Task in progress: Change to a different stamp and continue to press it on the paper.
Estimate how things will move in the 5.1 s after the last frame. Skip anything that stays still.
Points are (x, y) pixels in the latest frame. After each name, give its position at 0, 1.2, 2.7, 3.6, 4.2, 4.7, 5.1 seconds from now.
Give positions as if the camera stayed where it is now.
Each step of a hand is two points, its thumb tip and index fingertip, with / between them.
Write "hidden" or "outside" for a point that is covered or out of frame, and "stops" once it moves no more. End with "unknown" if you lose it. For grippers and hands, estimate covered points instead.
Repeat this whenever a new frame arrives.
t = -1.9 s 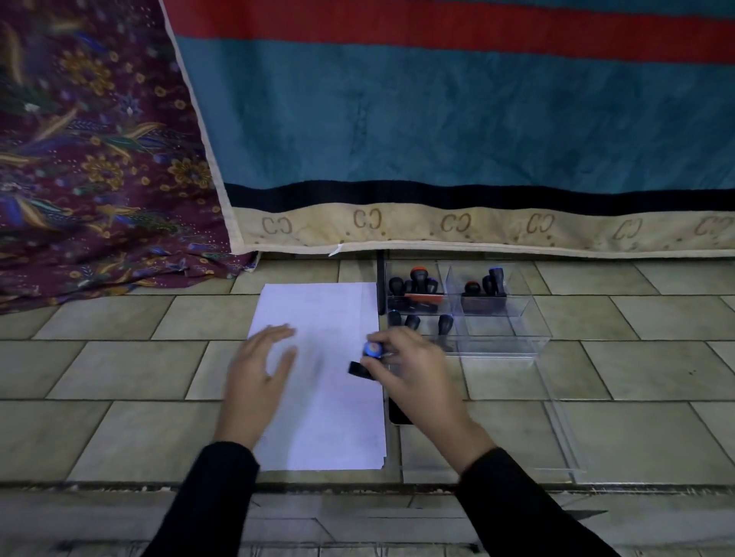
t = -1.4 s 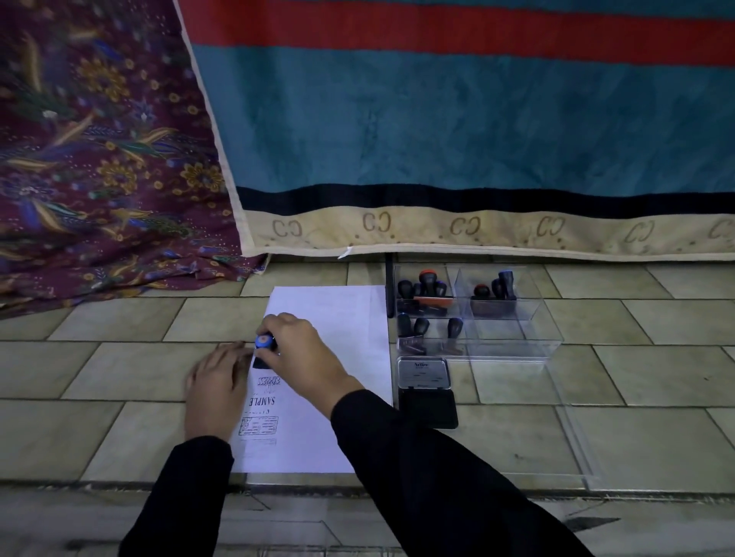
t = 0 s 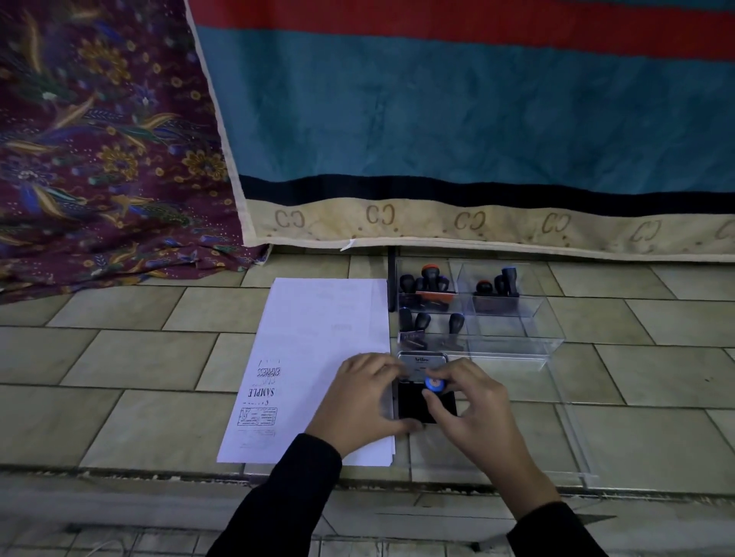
black stamp with light blue cap: (434, 390) (269, 340) (519, 296) hidden hidden (508, 329) (508, 329)
black stamp with purple cap: (455, 327) (455, 327) (455, 327) (455, 327) (441, 306) (429, 389) (412, 357)
left hand: (425, 424)/(412, 372) (242, 353)/(249, 342) (237, 341)/(244, 329) (391, 380)/(392, 361) (417, 414)/(399, 362) (421, 423)/(404, 368) (365, 368)/(352, 337)
right hand: (425, 390)/(427, 378) (270, 334)/(272, 329) (520, 290)/(522, 276) (455, 306)/(463, 303) (437, 305)/(443, 288) (420, 392)/(422, 378) (404, 360)/(404, 331)

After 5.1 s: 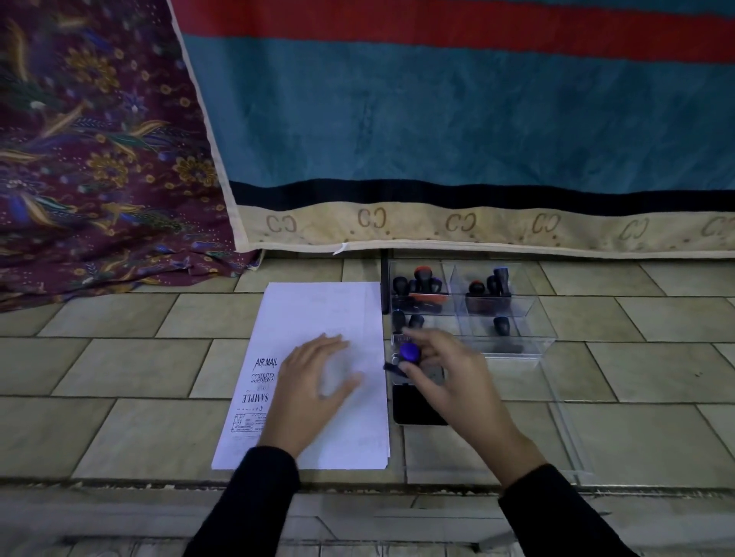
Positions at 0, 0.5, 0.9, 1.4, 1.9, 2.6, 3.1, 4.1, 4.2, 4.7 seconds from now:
black stamp with purple cap: (404, 359) (264, 335) (255, 344) (357, 327) (421, 390) (421, 394) (294, 324) (253, 343) (252, 339) (424, 268)
left hand: (358, 371)/(345, 341) (274, 368)/(249, 345) (271, 371)/(247, 348) (288, 350)/(265, 323) (412, 422)/(393, 361) (416, 425)/(396, 372) (276, 362)/(250, 341) (272, 370)/(248, 341) (270, 371)/(247, 341) (273, 354)/(245, 334)
right hand: (397, 363)/(396, 334) (269, 333)/(263, 322) (267, 341)/(261, 338) (357, 329)/(359, 309) (413, 394)/(415, 375) (412, 398)/(416, 385) (290, 325)/(295, 308) (263, 342)/(263, 341) (265, 336)/(261, 337) (421, 269)/(432, 253)

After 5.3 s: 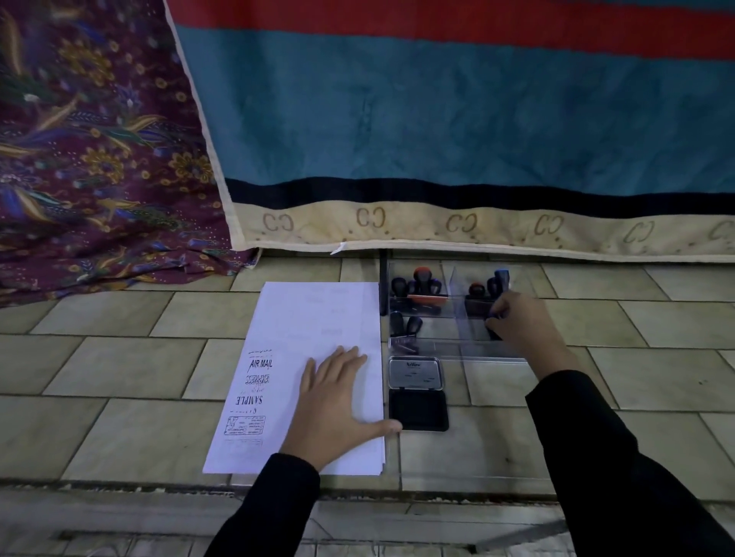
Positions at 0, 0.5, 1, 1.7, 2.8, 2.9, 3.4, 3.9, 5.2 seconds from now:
black stamp with blue cap: (396, 325) (396, 325) (399, 323) (414, 305) (424, 393) (408, 364) (262, 326) (256, 336) (417, 398)
left hand: (400, 423)/(366, 349) (402, 426)/(376, 358) (404, 429)/(380, 360) (403, 426)/(381, 362) (403, 424)/(384, 360) (383, 394)/(366, 347) (274, 365)/(238, 346) (273, 366)/(241, 345) (412, 429)/(394, 378)
right hand: (489, 322)/(492, 318) (409, 308)/(419, 320) (398, 317)/(405, 319) (409, 303)/(418, 289) (420, 394)/(417, 381) (407, 367)/(404, 348) (269, 320)/(262, 311) (267, 328)/(262, 327) (412, 404)/(408, 384)

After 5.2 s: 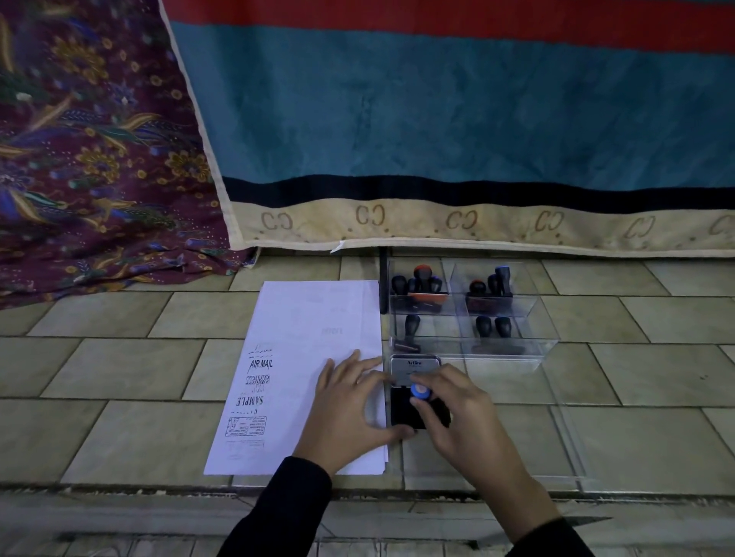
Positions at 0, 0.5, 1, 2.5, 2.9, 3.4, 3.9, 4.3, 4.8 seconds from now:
black stamp with blue cap: (419, 396) (420, 400) (310, 327) (251, 333) (389, 256) (521, 316) (513, 317) (513, 321) (513, 327)
left hand: (415, 428)/(396, 377) (417, 432)/(397, 377) (271, 358)/(240, 340) (266, 363)/(242, 343) (268, 352)/(246, 340) (350, 372)/(334, 338) (422, 427)/(389, 355) (426, 435)/(391, 361) (425, 429)/(389, 359)
right hand: (414, 403)/(410, 383) (416, 410)/(411, 390) (309, 323)/(307, 309) (269, 328)/(261, 329) (388, 257)/(395, 239) (519, 315)/(522, 306) (521, 317)/(511, 312) (458, 295)/(454, 298) (411, 311)/(420, 302)

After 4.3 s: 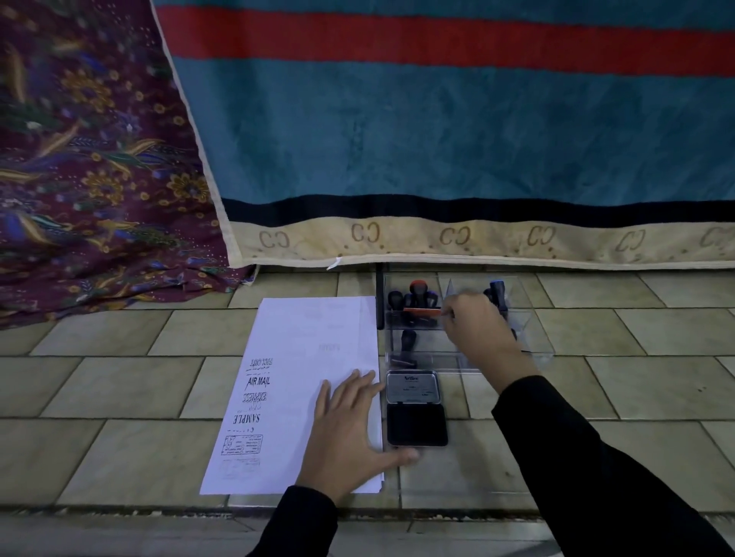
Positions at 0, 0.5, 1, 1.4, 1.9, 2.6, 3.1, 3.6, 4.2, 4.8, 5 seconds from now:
black stamp with labeled dark blue cap: (408, 345) (406, 343) (414, 327) (420, 404) (419, 412) (269, 338) (257, 341) (270, 329) (411, 394) (414, 410) (415, 406)
left hand: (422, 451)/(387, 377) (420, 445)/(386, 374) (419, 446)/(389, 379) (418, 446)/(388, 378) (415, 438)/(387, 377) (260, 373)/(246, 355) (259, 377)/(246, 355) (260, 377)/(246, 356) (350, 401)/(339, 366) (407, 443)/(386, 388) (407, 442)/(386, 388)
right hand: (453, 310)/(449, 313) (407, 327)/(416, 318) (412, 324)/(409, 307) (413, 412)/(411, 391) (414, 418)/(409, 396) (276, 334)/(270, 324) (265, 337)/(260, 330) (279, 327)/(274, 317) (410, 401)/(410, 381) (408, 419)/(405, 396) (409, 417)/(406, 397)

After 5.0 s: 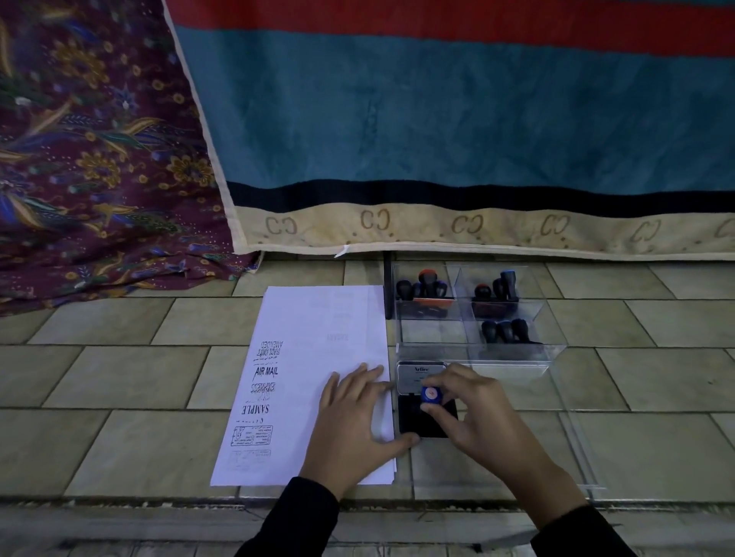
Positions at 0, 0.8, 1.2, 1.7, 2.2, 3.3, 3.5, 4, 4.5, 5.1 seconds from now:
black stamp with labeled dark blue cap: (431, 400) (338, 319) (267, 321) (264, 325) (264, 325) (518, 318) stops
large stamp with red cap: (430, 287) (430, 287) (430, 287) (430, 287) (430, 287) (430, 287) (430, 287) (426, 282) (443, 277) (440, 398)
left hand: (420, 434)/(397, 380) (269, 352)/(256, 338) (267, 358)/(253, 342) (267, 359)/(254, 342) (268, 359)/(254, 341) (267, 358)/(253, 343) (263, 355)/(254, 341) (267, 360)/(255, 342) (263, 350)/(250, 331) (430, 443)/(411, 384)
right hand: (423, 409)/(420, 389) (342, 319)/(339, 304) (272, 317)/(274, 314) (274, 322)/(276, 321) (282, 321)/(275, 319) (514, 321)/(518, 313) (519, 309)/(527, 303) (432, 270)/(435, 274) (435, 274)/(440, 256) (427, 407)/(427, 379)

